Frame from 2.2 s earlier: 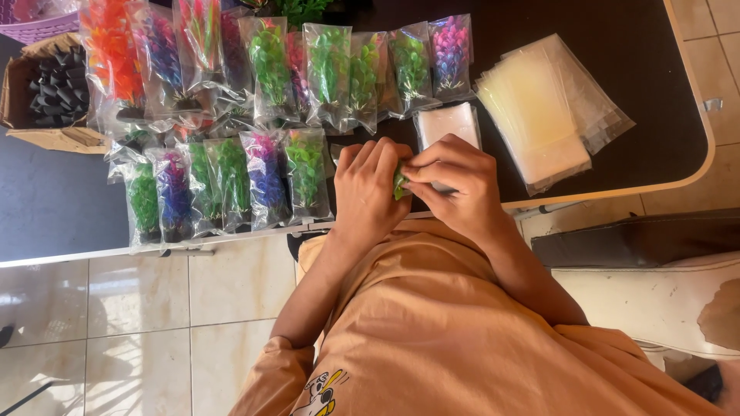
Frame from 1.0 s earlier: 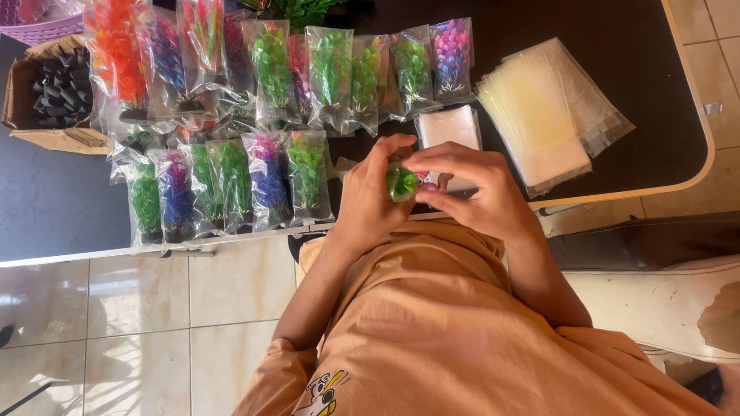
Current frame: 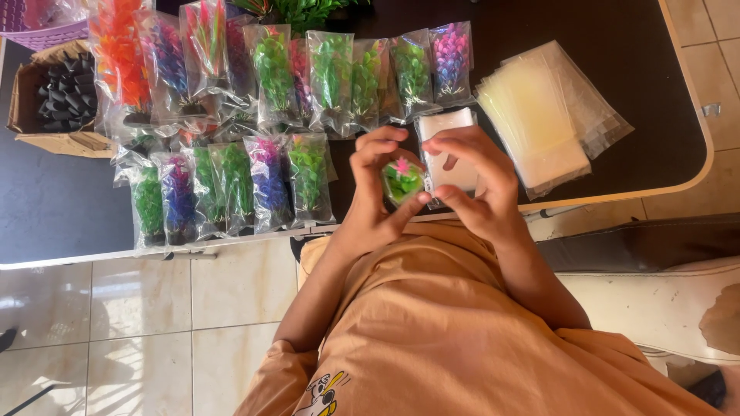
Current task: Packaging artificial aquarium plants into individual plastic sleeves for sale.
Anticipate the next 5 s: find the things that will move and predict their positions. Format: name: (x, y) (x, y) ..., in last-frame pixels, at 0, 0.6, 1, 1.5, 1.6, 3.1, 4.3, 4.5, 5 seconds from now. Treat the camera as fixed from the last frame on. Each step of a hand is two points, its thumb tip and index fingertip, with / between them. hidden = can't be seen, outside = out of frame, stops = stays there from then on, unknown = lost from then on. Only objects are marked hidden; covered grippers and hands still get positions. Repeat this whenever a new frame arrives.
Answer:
green artificial plant with pink flower: (402, 181) (402, 155) (403, 168) (403, 171) (402, 169) (396, 177) (412, 175) (407, 182) (403, 201)
clear plastic sleeve: (405, 190) (411, 167) (414, 180) (414, 182) (412, 180) (403, 177) (414, 175) (409, 182) (402, 200)
left hand: (428, 192)/(400, 146) (411, 176)/(386, 162) (393, 182)/(390, 178) (392, 187)/(384, 172) (397, 184)/(385, 176) (366, 192)/(349, 185) (392, 193)/(392, 195) (377, 184)/(383, 183) (382, 178)/(386, 149)
right hand: (433, 193)/(431, 140) (395, 188)/(410, 127) (394, 203)/(403, 159) (391, 215)/(393, 149) (390, 206)/(394, 152) (409, 183)/(416, 166) (401, 190)/(421, 159) (400, 204)/(416, 166) (400, 230)/(407, 183)

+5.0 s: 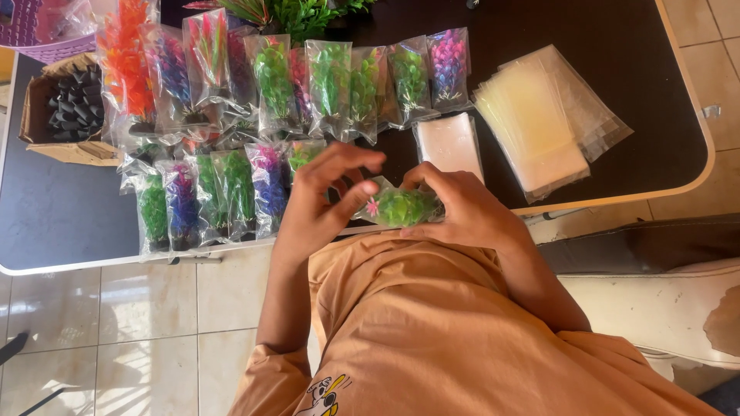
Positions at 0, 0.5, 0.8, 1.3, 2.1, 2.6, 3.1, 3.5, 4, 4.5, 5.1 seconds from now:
green artificial plant with pink flower: (402, 207) (400, 210) (420, 183) (414, 131) (414, 152) (413, 157) (427, 148) (411, 178) (411, 184) (398, 208) (411, 224)
clear plastic sleeve: (401, 206) (399, 207) (420, 180) (424, 115) (413, 143) (419, 131) (434, 121) (416, 154) (415, 168) (401, 194) (410, 209)
left hand: (380, 185)/(383, 156) (386, 178)/(385, 162) (363, 170)/(361, 124) (423, 190)/(401, 138) (424, 198)/(413, 165) (418, 210)/(370, 143) (422, 205)/(382, 144) (418, 208)/(387, 146) (412, 207)/(387, 152) (380, 201)/(380, 187) (387, 204)/(378, 197)
right hand: (400, 235)/(405, 189) (398, 258)/(381, 189) (407, 226)/(391, 173) (412, 125)/(403, 94) (380, 128)/(381, 92) (392, 89)/(413, 72) (410, 91)/(427, 62) (413, 142)/(426, 87) (424, 172)/(422, 159) (413, 201)/(408, 187) (441, 179)/(423, 180)

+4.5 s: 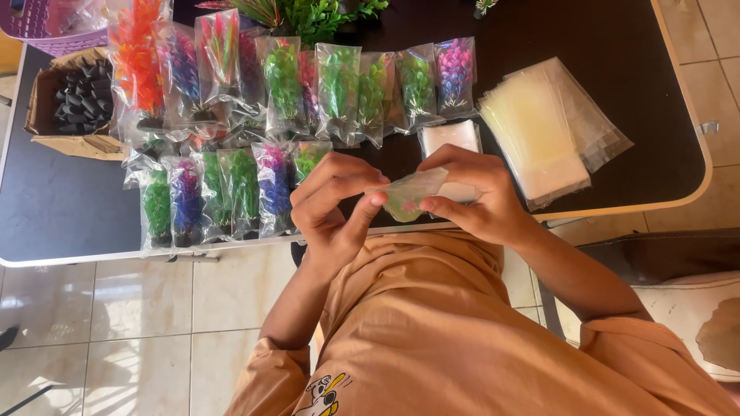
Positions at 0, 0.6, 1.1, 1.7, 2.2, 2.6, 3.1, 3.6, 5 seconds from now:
green artificial plant with pink flower: (405, 207) (418, 223) (415, 218) (411, 215) (403, 208) (400, 208) (401, 200) (403, 199) (407, 204)
clear plastic sleeve: (408, 193) (418, 208) (418, 203) (405, 186) (399, 177) (389, 171) (393, 166) (396, 160) (399, 162)
left hand: (388, 198)/(389, 186) (395, 202)/(387, 195) (389, 195)/(391, 193) (398, 195)/(391, 187) (399, 208)/(382, 179) (389, 202)/(374, 180) (382, 196)/(355, 156) (379, 192)/(364, 186) (374, 187)/(381, 193)
right hand: (419, 201)/(414, 187) (450, 179)/(431, 180) (469, 165)/(446, 170) (450, 159)/(420, 163) (426, 190)/(419, 162) (417, 189)/(411, 173) (421, 185)/(428, 161) (427, 178)/(436, 167) (431, 183)/(428, 188)

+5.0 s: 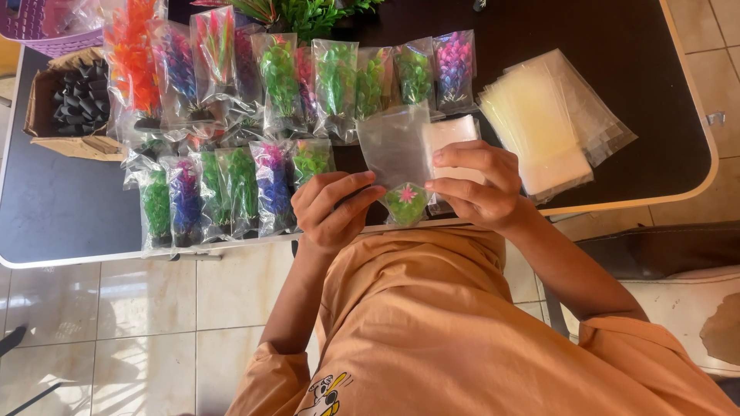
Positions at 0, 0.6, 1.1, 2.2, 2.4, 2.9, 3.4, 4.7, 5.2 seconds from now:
green artificial plant with pink flower: (406, 202) (407, 200) (412, 194) (417, 194) (418, 194) (418, 195) (418, 196) (355, 179) (352, 176)
clear plastic sleeve: (398, 159) (408, 199) (412, 196) (415, 194) (416, 194) (416, 195) (416, 196) (357, 181) (353, 177)
left hand: (373, 185)/(380, 192) (376, 175)/(385, 174) (421, 217)/(408, 165) (428, 208)/(411, 177) (430, 208)/(412, 176) (429, 207)/(415, 180) (431, 206)/(416, 182) (358, 175)/(338, 143) (365, 223)/(360, 192)
right hand: (431, 180)/(427, 185) (431, 169)/(427, 168) (439, 166)/(429, 163) (446, 184)/(425, 189) (440, 184)/(431, 191) (446, 183)/(437, 199) (446, 182)/(440, 201) (363, 184)/(363, 164) (365, 199)/(360, 169)

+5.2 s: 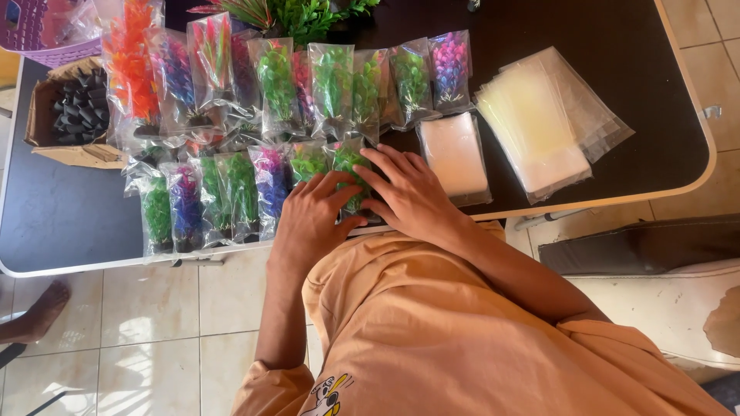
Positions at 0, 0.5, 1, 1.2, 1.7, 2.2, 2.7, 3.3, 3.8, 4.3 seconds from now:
clear plastic sleeve: hidden hidden hidden (571, 105) (565, 107) (532, 188) (374, 217) (369, 241) (382, 236) (391, 222)
left hand: (363, 224)/(358, 193) (350, 229)/(349, 195) (354, 230)/(356, 193) (359, 227)/(360, 195) (366, 222)/(362, 192) (452, 260)/(438, 179) (359, 218)/(369, 199) (361, 274)/(358, 233) (390, 224)/(398, 221) (389, 229)/(390, 218)
right hand: (363, 200)/(357, 170) (355, 217)/(351, 174) (440, 166)/(429, 151) (534, 140)/(525, 116) (591, 126)/(586, 98) (594, 135)/(632, 135) (413, 214)/(414, 206) (405, 263)/(394, 215) (407, 225)/(403, 208) (404, 230)/(400, 206)

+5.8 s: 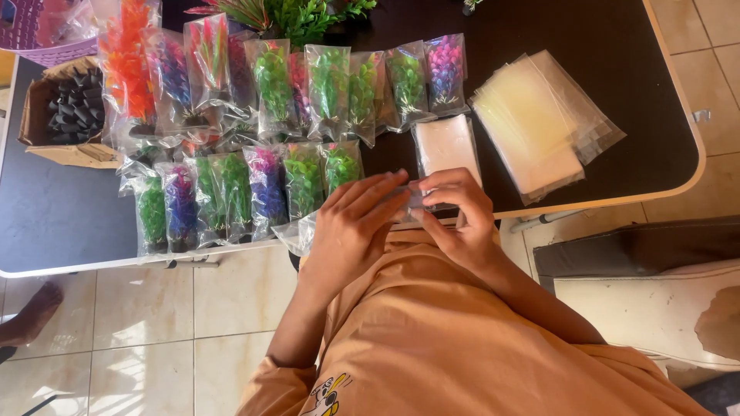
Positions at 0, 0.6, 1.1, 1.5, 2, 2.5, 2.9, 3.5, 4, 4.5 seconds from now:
clear plastic sleeve: (376, 211) (388, 205) (391, 207) (392, 209) (391, 210) (393, 209) (396, 206) (395, 210) (392, 216) (358, 221)
left hand: (404, 211)/(412, 193) (380, 201)/(394, 205) (377, 196)/(393, 207) (377, 201)/(395, 213) (375, 198)/(390, 212) (379, 199)/(398, 197) (384, 201)/(402, 195) (391, 203)/(408, 192) (392, 215)/(406, 191) (374, 241)/(376, 193)
right hand: (410, 208)/(424, 204) (419, 205)/(428, 199) (413, 215)/(417, 204) (408, 209)/(416, 201) (403, 213)/(408, 209) (412, 212)/(412, 220) (401, 217)/(402, 202) (401, 224)/(394, 213) (404, 247)/(392, 225) (381, 256)/(379, 236)

